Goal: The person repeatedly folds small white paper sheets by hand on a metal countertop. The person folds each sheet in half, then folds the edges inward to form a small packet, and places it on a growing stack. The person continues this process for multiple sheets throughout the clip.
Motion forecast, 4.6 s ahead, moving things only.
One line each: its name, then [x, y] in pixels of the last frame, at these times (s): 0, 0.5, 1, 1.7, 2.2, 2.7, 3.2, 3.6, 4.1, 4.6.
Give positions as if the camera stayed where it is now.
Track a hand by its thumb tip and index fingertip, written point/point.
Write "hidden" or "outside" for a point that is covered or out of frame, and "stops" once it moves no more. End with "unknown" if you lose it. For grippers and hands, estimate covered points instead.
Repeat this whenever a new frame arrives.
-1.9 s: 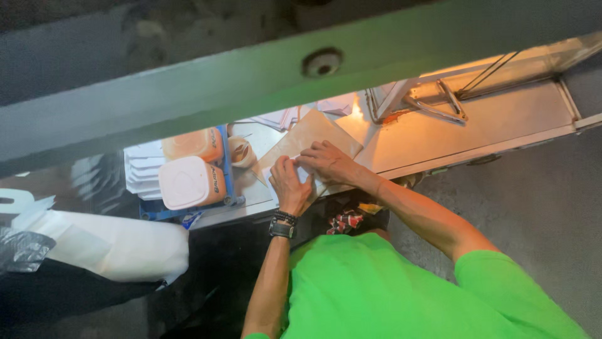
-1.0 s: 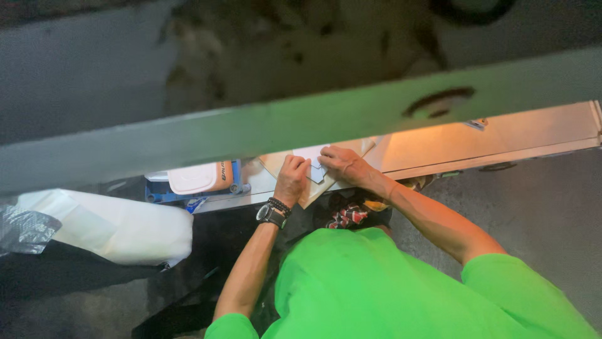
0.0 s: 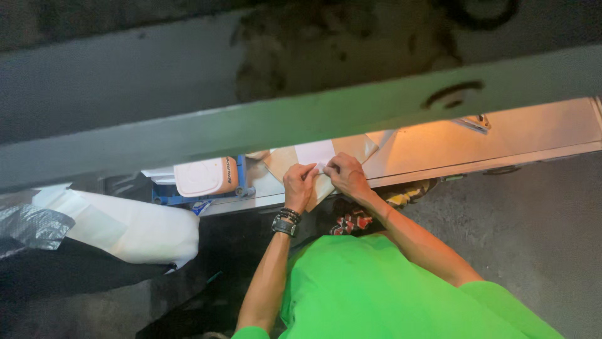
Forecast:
small white paper sheet: [315, 154] [317, 157] [332, 143] hidden hidden hidden hidden hidden [355, 101] [355, 101]
small white paper sheet: hidden hidden hidden hidden hidden hidden [315, 154] [300, 165] [311, 167] [312, 168]
left hand: [315, 171]/[313, 165] [310, 174]/[314, 165] [322, 161]/[316, 154] [280, 129]/[276, 127] [279, 128]/[274, 126] [283, 126]/[279, 126] [342, 150]/[335, 150] [335, 159]/[330, 162] [323, 167]/[319, 148] [326, 168]/[320, 147]
right hand: [325, 168]/[330, 168] [329, 172]/[338, 162] [351, 149]/[348, 152] [355, 154]/[350, 154] [354, 156]/[351, 155] [353, 156]/[350, 155] [346, 148]/[340, 141] [336, 157]/[326, 148] [340, 148]/[327, 139] [341, 149]/[329, 144]

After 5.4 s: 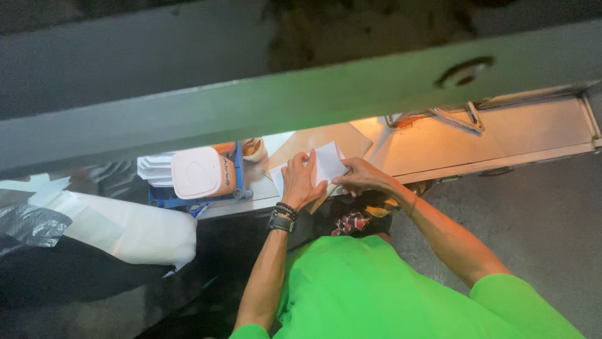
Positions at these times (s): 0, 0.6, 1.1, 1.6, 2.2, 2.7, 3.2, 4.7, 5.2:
small white paper sheet: [318, 168] [312, 167] [312, 169] [314, 170] [310, 175] [312, 177] [309, 149] [317, 146] [318, 156]
left hand: [325, 185]/[311, 152] [314, 166]/[314, 150] [319, 173]/[318, 162] [314, 172]/[307, 172] [316, 172]/[304, 172] [306, 173]/[308, 171] [313, 170]/[309, 164] [324, 176]/[323, 170] [321, 172]/[314, 173]
right hand: [335, 181]/[336, 179] [331, 177]/[332, 169] [333, 167]/[332, 156] [329, 168]/[332, 161] [325, 162]/[321, 150] [321, 181]/[310, 158] [325, 161]/[323, 156] [330, 173]/[332, 171] [328, 171]/[337, 170]

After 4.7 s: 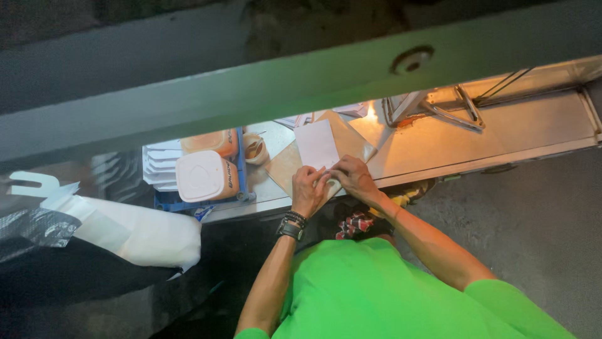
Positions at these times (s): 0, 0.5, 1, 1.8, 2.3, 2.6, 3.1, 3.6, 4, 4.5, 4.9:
small white paper sheet: [317, 146] [318, 156] [315, 153] hidden hidden [350, 86] stops
left hand: [325, 175]/[324, 170] [323, 172]/[315, 173] [316, 179]/[311, 173] [293, 124]/[285, 119] [284, 115]/[280, 111] [290, 96]/[287, 94] [342, 160]/[340, 154] [333, 189]/[326, 183] [325, 185]/[321, 180] [313, 193]/[309, 188] [326, 187]/[322, 183]
right hand: [331, 173]/[334, 171] [330, 171]/[338, 169] [336, 178]/[343, 167] [367, 132]/[359, 131] [346, 163]/[345, 159] [344, 157]/[344, 154] [344, 151]/[335, 147] [348, 153]/[347, 154] [346, 143]/[345, 146] [351, 147]/[351, 152] [347, 157]/[348, 164]

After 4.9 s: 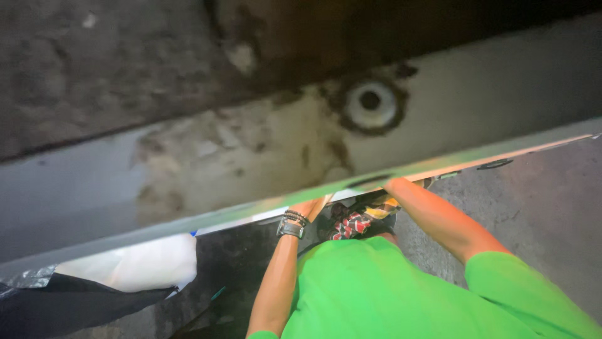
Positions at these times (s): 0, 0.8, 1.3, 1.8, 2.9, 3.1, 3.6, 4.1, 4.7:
small white paper sheet: hidden [308, 187] [299, 183] [305, 182] [309, 176] [307, 171] [296, 154] [309, 145] [309, 147]
left hand: [324, 192]/[321, 186] [327, 180]/[319, 165] [310, 163]/[306, 160] [315, 167]/[309, 161] [313, 171]/[301, 171] [305, 169]/[304, 165] [310, 167]/[299, 156] [307, 164]/[308, 162] [313, 183]/[313, 166]
right hand: [344, 160]/[346, 166] [332, 179]/[338, 181] [333, 162]/[336, 156] [330, 163]/[331, 158] [322, 174]/[309, 155] [322, 173]/[307, 151] [318, 158]/[313, 151] [322, 159]/[322, 154] [333, 169]/[324, 161]

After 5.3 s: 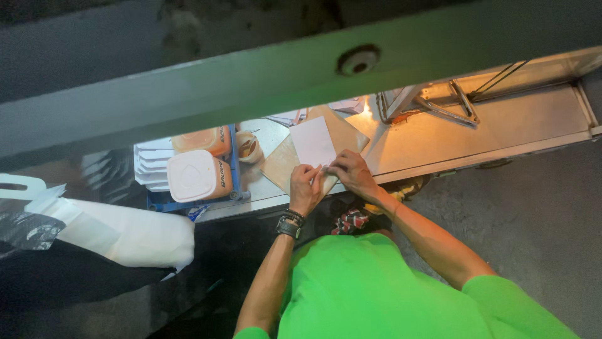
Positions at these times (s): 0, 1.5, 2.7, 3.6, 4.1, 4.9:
small white paper sheet: [313, 144] [343, 128] hidden hidden hidden hidden
small white paper sheet: [286, 118] hidden hidden [305, 148] [299, 162] [295, 155]
left hand: [322, 173]/[321, 167] [309, 143]/[301, 136] [282, 136]/[278, 135] [330, 163]/[329, 165] [317, 165]/[315, 165] [314, 169]/[308, 151]
right hand: [329, 170]/[332, 167] [361, 120]/[358, 126] [341, 156]/[340, 154] [338, 159]/[333, 160] [331, 153]/[326, 143] [334, 157]/[323, 148]

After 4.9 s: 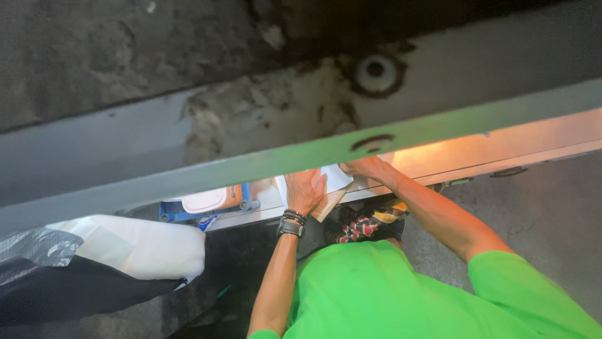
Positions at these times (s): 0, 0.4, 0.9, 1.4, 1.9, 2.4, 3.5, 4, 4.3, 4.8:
small white paper sheet: [316, 182] [317, 178] [317, 175] [320, 170] [319, 170] [315, 168] [319, 172] [317, 177] [313, 173] [308, 160]
left hand: [325, 177]/[319, 158] [326, 178]/[320, 159] [325, 178]/[319, 157] [328, 180]/[315, 155] [332, 185]/[316, 153] [318, 170]/[321, 155] [320, 171]/[308, 172] [315, 174]/[310, 170] [320, 176]/[313, 169] [321, 178]/[314, 167]
right hand: [345, 162]/[333, 153] [343, 163]/[329, 155] [338, 161]/[331, 154] [341, 168]/[348, 167] [338, 185]/[341, 182] [336, 170]/[332, 162] [342, 152]/[347, 147] [327, 181]/[315, 160] [326, 183]/[313, 159] [328, 167]/[327, 161]

